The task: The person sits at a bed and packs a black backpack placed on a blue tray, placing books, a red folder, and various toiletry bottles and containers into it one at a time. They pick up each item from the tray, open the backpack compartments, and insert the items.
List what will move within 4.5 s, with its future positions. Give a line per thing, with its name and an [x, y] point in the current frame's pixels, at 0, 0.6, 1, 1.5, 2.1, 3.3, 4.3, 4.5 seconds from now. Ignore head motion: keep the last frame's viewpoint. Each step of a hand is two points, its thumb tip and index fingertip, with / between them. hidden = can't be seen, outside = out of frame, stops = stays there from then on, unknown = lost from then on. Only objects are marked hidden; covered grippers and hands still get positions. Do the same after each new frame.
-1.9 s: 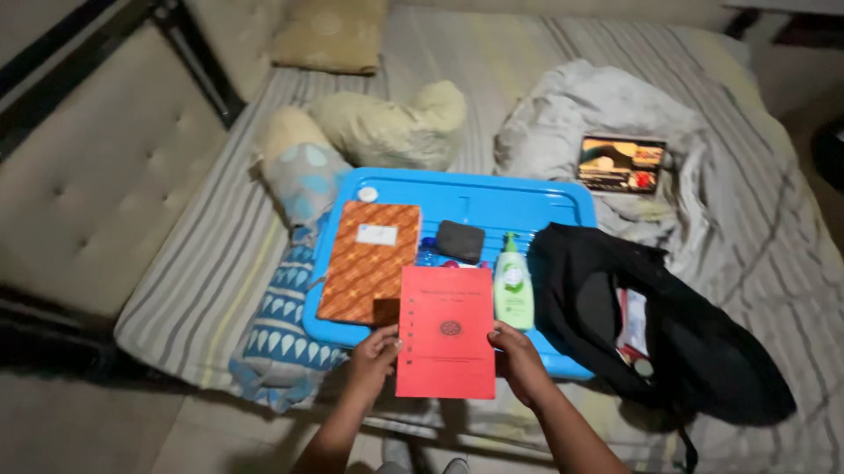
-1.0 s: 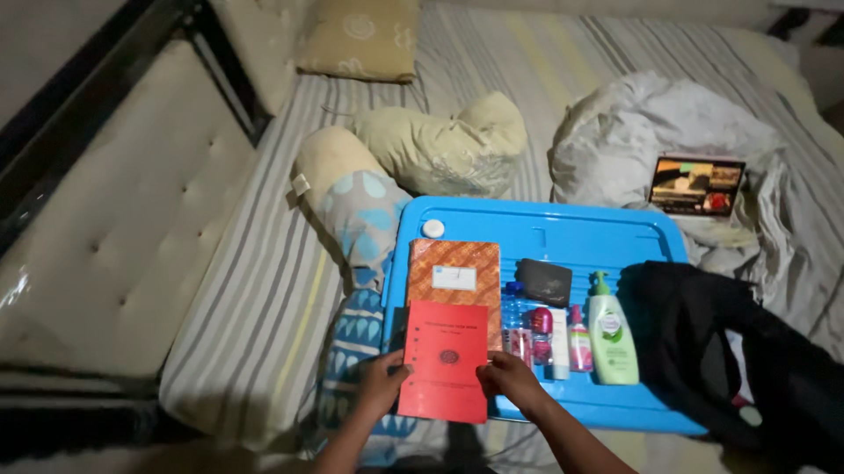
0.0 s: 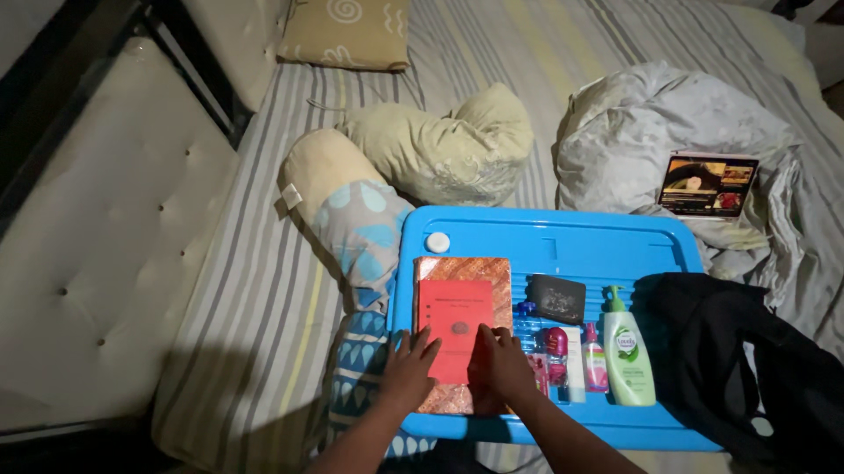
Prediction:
thin red booklet: [456, 329] [451, 330] [453, 331] [457, 328] [451, 305] stops
white and light blue Penjualan dan Pemasaran book: [752, 362] [752, 362] [752, 362] [752, 362] [752, 362] [752, 362] [751, 383] [753, 391]
left hand: [433, 384]/[437, 339] [427, 380]/[433, 341] [423, 373]/[437, 342] [438, 381]/[445, 340] outside/[692, 432] outside [790, 410]/[762, 393] [807, 421]/[780, 394]
right hand: [482, 366]/[483, 327] [486, 360]/[479, 325] [482, 363]/[482, 328] [484, 376]/[490, 340] outside/[685, 429] outside [807, 444]/[805, 424] [807, 443]/[808, 423]

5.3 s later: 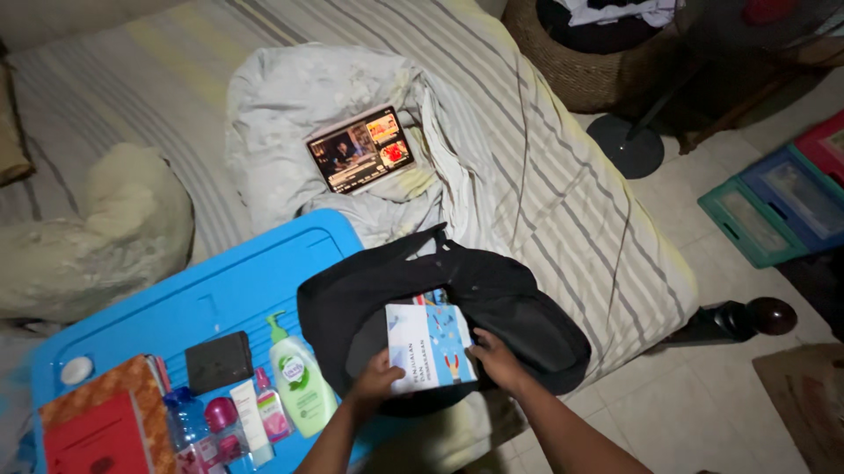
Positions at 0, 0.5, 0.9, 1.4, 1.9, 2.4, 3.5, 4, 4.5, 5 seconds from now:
white and light blue Penjualan dan Pemasaran book: [430, 346] [417, 340] [408, 317] [398, 340] [459, 385] [554, 432] outside [402, 465] outside outside
left hand: [402, 375]/[410, 352] [361, 355]/[359, 351] [377, 373]/[379, 345] [348, 375]/[358, 355] [404, 424]/[413, 393] outside/[504, 446] outside outside outside outside
right hand: [471, 348]/[476, 332] [461, 358]/[453, 353] [419, 374]/[419, 355] [424, 399]/[421, 381] [470, 447]/[473, 420] outside outside outside outside outside

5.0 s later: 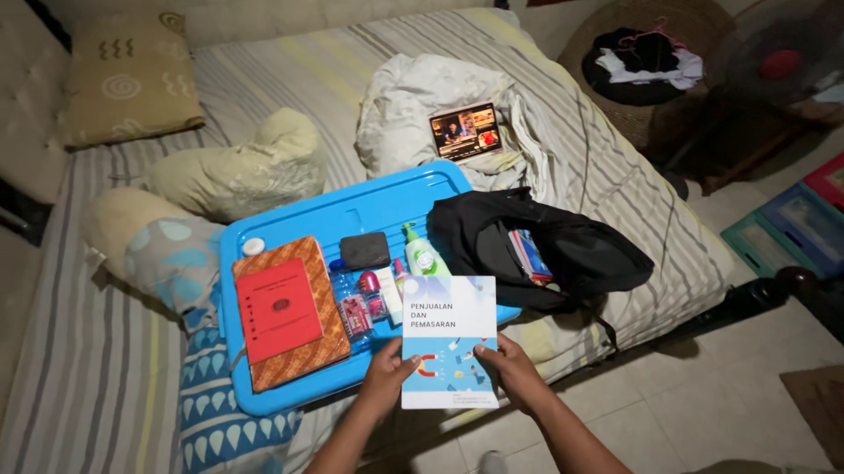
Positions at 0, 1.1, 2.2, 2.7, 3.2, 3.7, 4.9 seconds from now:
white and light blue Penjualan dan Pemasaran book: [448, 342] [386, 383] [300, 346] [289, 310] [282, 301] [285, 304] [286, 296]
left hand: [419, 359]/[419, 339] [346, 416]/[341, 400] [252, 366]/[253, 356] [241, 320]/[233, 309] [254, 340]/[252, 303] [254, 342]/[254, 305] [297, 330]/[314, 298]
right hand: [477, 345]/[469, 340] [428, 375]/[414, 365] [309, 332]/[303, 322] [308, 296]/[306, 282] [292, 318]/[280, 286] [298, 318]/[282, 291] [302, 290]/[271, 283]

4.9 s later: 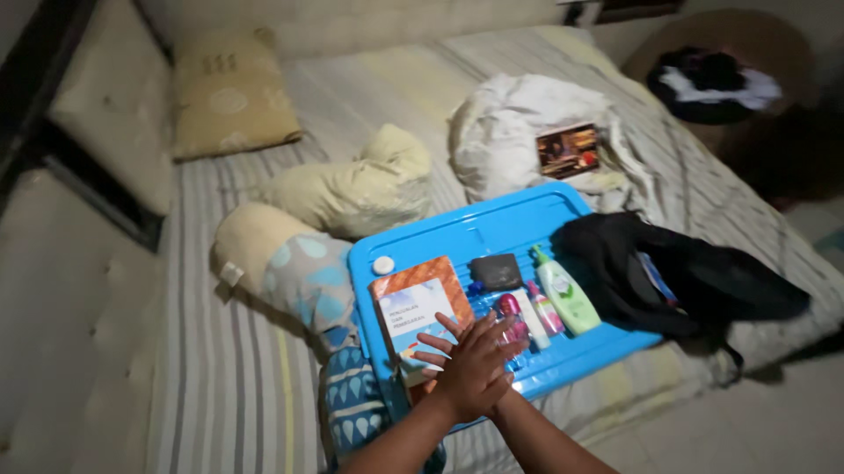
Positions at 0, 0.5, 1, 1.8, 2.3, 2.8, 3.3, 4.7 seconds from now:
blue Bahasa Indonesia book: [657, 278] [657, 278] [657, 278] [657, 278] [657, 278] [657, 278] [660, 286] [634, 313]
left hand: [508, 379]/[524, 345] [536, 405]/[543, 363] [653, 416]/[677, 417] [714, 387]/[744, 382] [670, 294]/[701, 294] [731, 288]/[724, 254] [721, 289]/[705, 274] [681, 303]/[670, 294]
right hand: [486, 330]/[444, 319] [582, 381]/[523, 353] outside/[680, 443] outside outside/[829, 341] [771, 297]/[781, 268] [759, 298]/[747, 277] [735, 296]/[721, 291]

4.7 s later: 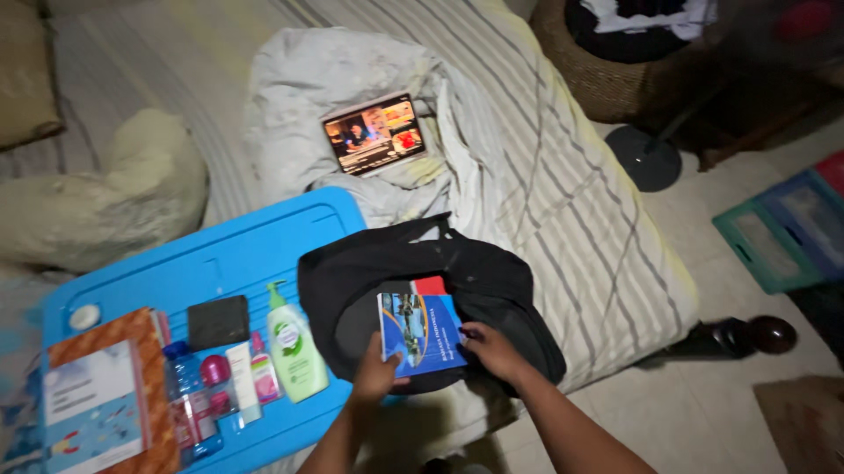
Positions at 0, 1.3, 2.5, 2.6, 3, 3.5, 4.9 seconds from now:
blue Bahasa Indonesia book: [421, 333] [368, 337] [363, 431] [350, 442] [236, 473] outside [105, 392]
left hand: [399, 354]/[397, 341] [290, 391]/[292, 345] outside outside outside outside outside/[3, 443]
right hand: [463, 342]/[462, 329] [361, 405]/[369, 377] outside outside outside outside [33, 473]/[16, 431]

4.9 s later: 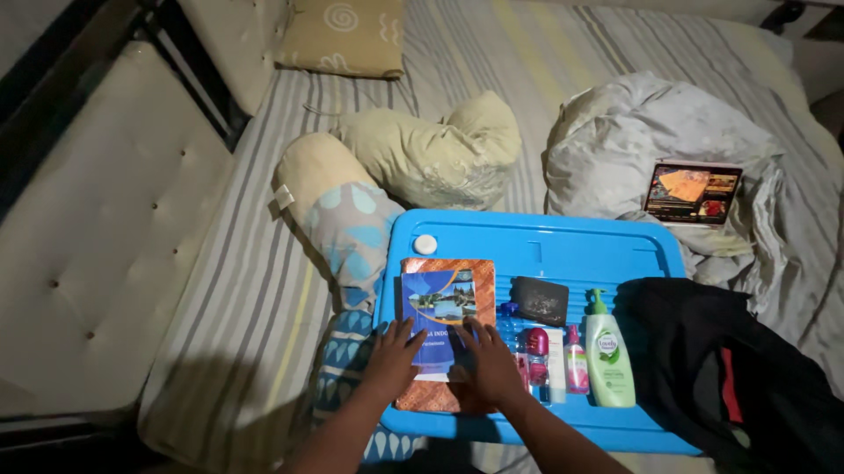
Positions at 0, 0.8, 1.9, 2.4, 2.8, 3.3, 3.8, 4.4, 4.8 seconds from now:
red book with white page edges: [729, 383] [729, 383] [729, 383] [729, 383] [729, 383] [729, 383] [729, 383] [734, 401] [746, 397]
left hand: [417, 370]/[426, 330] [407, 377]/[421, 339] [517, 388]/[525, 348] outside outside outside [835, 430]/[826, 431] [784, 419]/[755, 406] [814, 429]/[777, 401]
right hand: [459, 371]/[459, 329] [459, 368]/[449, 338] [537, 361]/[523, 336] outside outside outside outside [748, 450]/[742, 431] [762, 471]/[749, 463]

